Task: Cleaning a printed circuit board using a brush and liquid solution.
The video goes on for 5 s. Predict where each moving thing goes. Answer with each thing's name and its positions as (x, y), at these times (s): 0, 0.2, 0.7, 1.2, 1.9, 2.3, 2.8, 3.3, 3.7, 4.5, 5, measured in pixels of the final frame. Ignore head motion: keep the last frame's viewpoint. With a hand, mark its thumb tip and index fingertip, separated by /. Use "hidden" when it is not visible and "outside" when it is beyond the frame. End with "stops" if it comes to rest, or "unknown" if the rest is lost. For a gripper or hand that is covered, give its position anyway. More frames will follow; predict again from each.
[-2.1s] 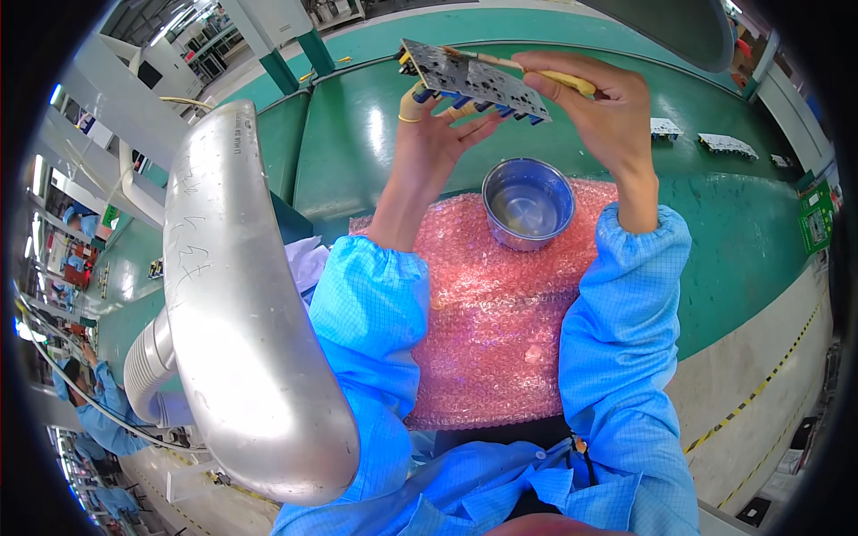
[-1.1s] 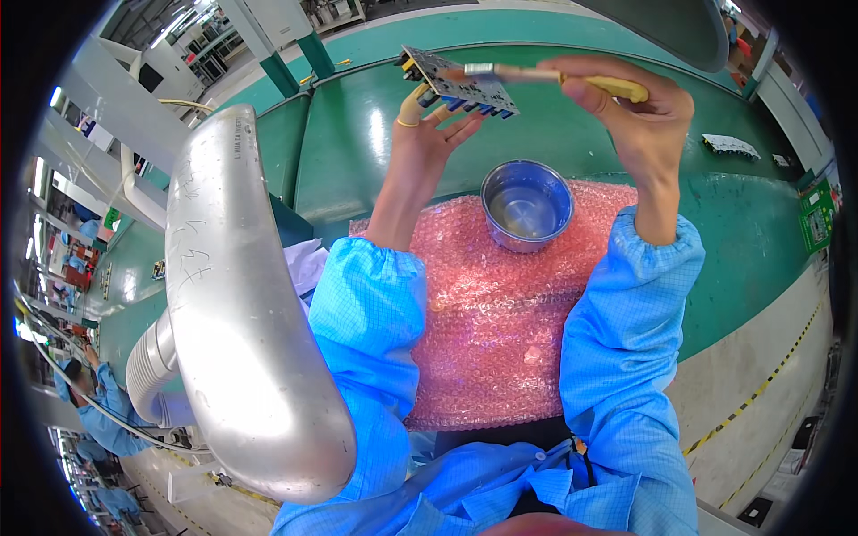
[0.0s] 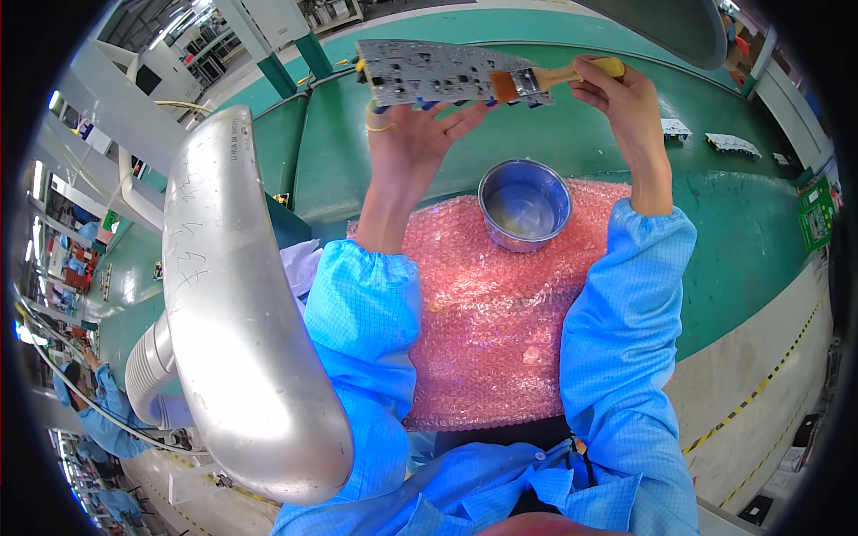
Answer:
flat brush with yellow handle: (556, 76) (580, 79) (596, 72) (566, 77) (560, 92) (556, 94) (553, 97) (540, 104) (523, 128) (523, 137) (559, 123)
long white circuit board: (452, 74) (430, 75) (422, 120) (502, 148) stops
long white circuit board: (280, 198) (280, 198) (280, 198) (280, 198) (289, 203) (288, 202) (331, 187) (345, 183) (348, 183) (377, 119) (412, 117)
left hand: (382, 82)/(437, 65) (338, 88)/(409, 67) (358, 115)/(401, 119) (387, 136)/(387, 125) (335, 174)/(295, 171) (332, 171)/(304, 173) (393, 154)/(380, 149) (390, 162)/(350, 163) (389, 166)/(355, 168) (363, 100)/(381, 113) (391, 98)/(405, 115)
right hand: (580, 60)/(574, 57) (599, 67)/(596, 65) (616, 62)/(613, 60) (577, 69)/(578, 64) (569, 79)/(569, 73) (566, 81)/(566, 76) (560, 83)/(562, 78) (544, 90)/(545, 82) (524, 117)/(526, 111) (524, 124)/(525, 115) (565, 100)/(566, 98)

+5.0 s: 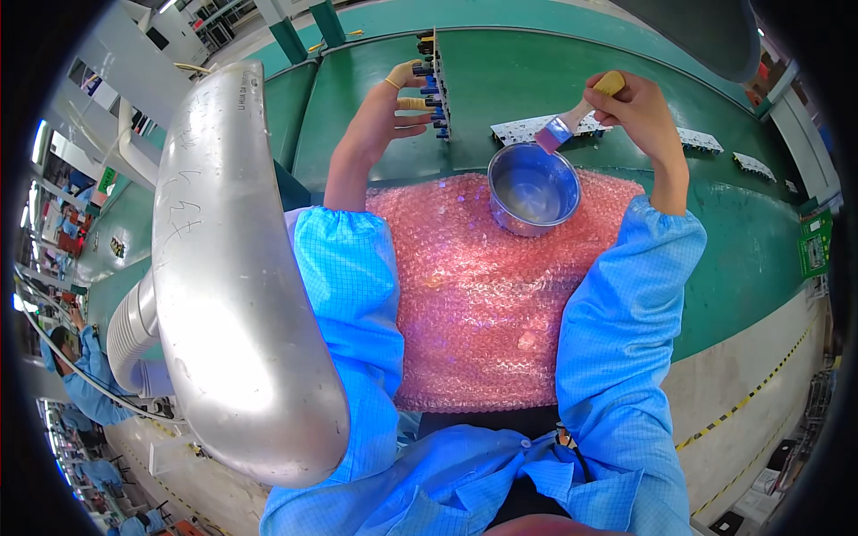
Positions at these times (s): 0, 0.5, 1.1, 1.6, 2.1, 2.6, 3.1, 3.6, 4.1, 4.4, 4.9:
flat brush with yellow handle: (579, 113) (570, 125) (581, 72) (496, 39) (509, 52) (528, 54) (566, 61) (601, 46) (599, 42) (589, 40) (490, 40)
long white circuit board: (437, 84) (437, 86) (410, 74) (457, 55) (434, 52) (428, 53) (419, 52) (423, 49) (423, 50) (450, 58) (476, 77)
left hand: (412, 67)/(423, 86) (415, 65)/(427, 86) (384, 60)/(413, 72) (420, 61)/(460, 50) (395, 64)/(447, 47) (358, 62)/(420, 40) (335, 64)/(414, 39) (342, 62)/(410, 54) (340, 64)/(409, 54) (365, 58)/(433, 52) (427, 71)/(476, 60)
right hand: (588, 91)/(588, 89) (573, 100)/(568, 94) (611, 59)/(605, 54) (556, 33)/(543, 22) (548, 39)/(542, 35) (567, 41)/(560, 37) (600, 53)/(596, 51) (633, 50)/(628, 44) (636, 49)/(632, 40) (628, 47)/(621, 37) (540, 31)/(526, 26)

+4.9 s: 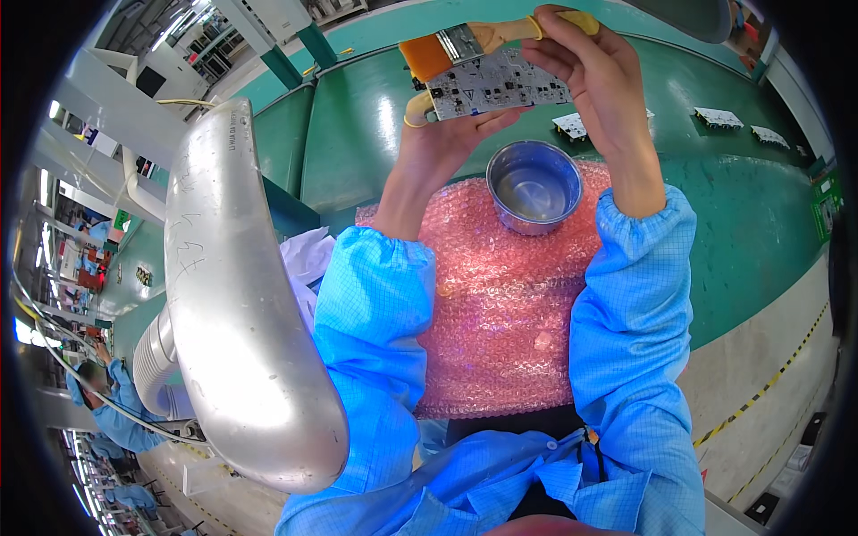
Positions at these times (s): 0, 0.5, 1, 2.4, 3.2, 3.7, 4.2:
flat brush with yellow handle: (496, 35) (589, 43) (606, 41) (539, 41) (511, 39) (496, 64) (502, 49)
long white circuit board: (491, 80) (442, 73) (438, 72) (429, 63) stops
left hand: (431, 78)/(483, 59) (351, 76)/(430, 49) (341, 76)/(426, 49) (339, 75)/(409, 56) (358, 74)/(420, 62) (364, 75)/(421, 63) (375, 75)/(428, 66)
right hand: (549, 18)/(533, 14) (616, 35)/(611, 30) (633, 38)/(627, 32) (550, 53)/(542, 37) (531, 55)/(523, 40) (518, 72)/(506, 55) (522, 61)/(511, 38)

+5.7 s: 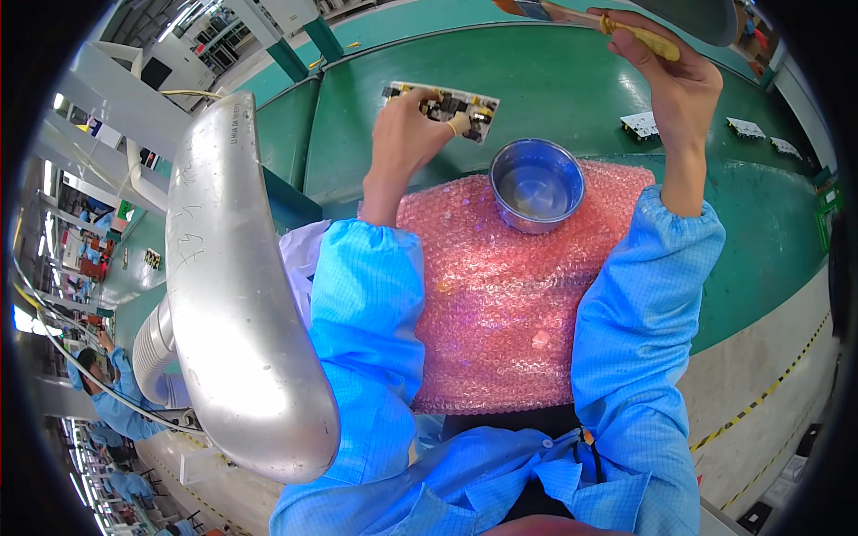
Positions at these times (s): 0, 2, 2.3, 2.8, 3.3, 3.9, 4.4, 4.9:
flat brush with yellow handle: (590, 20) (637, 36) (616, 43) (583, 42) (586, 44) (597, 46) (599, 47) (602, 41)
long white circuit board: (441, 109) (451, 99) (432, 95) (445, 95) (451, 95) (465, 92) (464, 96) (506, 140)
left hand: (458, 122)/(431, 100) (378, 89)/(429, 97) (370, 75)/(415, 94) (383, 76)/(424, 94) (382, 77)/(428, 93) (396, 76)/(439, 90) (395, 86)/(438, 93) (443, 105)/(431, 109)
right hand: (635, 46)/(634, 27) (659, 46)/(656, 32) (659, 43)/(656, 30) (663, 43)/(658, 29) (665, 43)/(659, 30) (662, 43)/(658, 32) (665, 44)/(659, 31) (682, 45)/(677, 32)

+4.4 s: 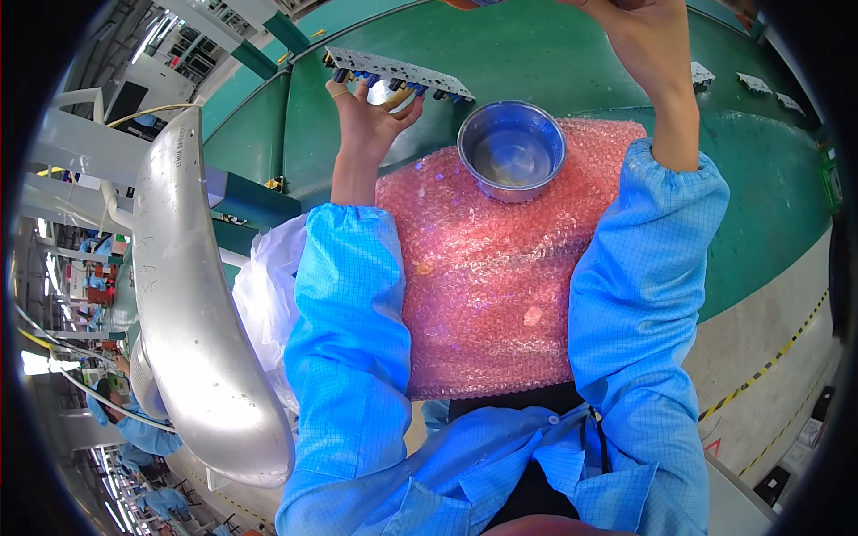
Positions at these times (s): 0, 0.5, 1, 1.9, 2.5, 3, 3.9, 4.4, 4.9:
flat brush with yellow handle: (476, 3) outside (487, 1) (495, 8) (521, 6) (521, 4) (521, 19) stops
long white circuit board: (399, 74) (449, 107) (453, 110) (464, 95) (408, 112) (413, 104) (421, 99) (417, 95) (406, 110)
left hand: (333, 78)/(379, 75) (380, 86)/(374, 91) (418, 122)/(416, 102) (433, 108)/(430, 102) (325, 89)/(334, 81) (425, 127)/(391, 89) (434, 120)/(391, 94) (411, 105)/(372, 97) (393, 95)/(353, 75)
right hand: outside outside outside outside outside outside (531, 11)/(527, 5) stops

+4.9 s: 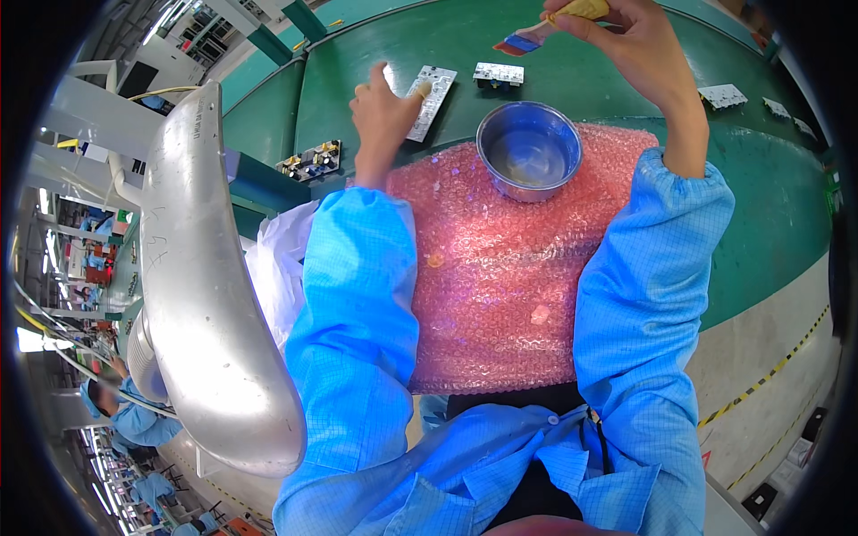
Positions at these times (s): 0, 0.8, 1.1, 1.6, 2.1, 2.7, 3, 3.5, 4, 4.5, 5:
flat brush with yellow handle: (550, 25) (558, 27) (545, 26) (534, 34) (533, 39) (535, 43) (524, 37) (519, 44) (511, 49) (489, 80) (480, 115)
long white circuit board: (310, 162) (310, 162) (310, 162) (310, 162) (323, 155) (375, 129) hidden hidden hidden (360, 99) (329, 91)
left hand: (413, 88)/(374, 65) (257, 95)/(267, 51) (236, 103)/(223, 68) (236, 107)/(245, 64) (357, 122)/(329, 117) (357, 126)/(340, 128) (329, 140)/(313, 145) (307, 170)/(290, 176) (282, 200)/(265, 206) (346, 104)/(330, 111) (281, 85)/(314, 90)
right hand: (557, 18)/(553, 12) (575, 19)/(564, 9) (563, 19)/(554, 10) (544, 29)/(545, 23) (539, 32)/(542, 26) (555, 30)/(550, 22) (544, 25)/(535, 20) (536, 28)/(529, 24) (527, 32)/(521, 25) (494, 63)/(494, 52) (482, 102)/(484, 99)

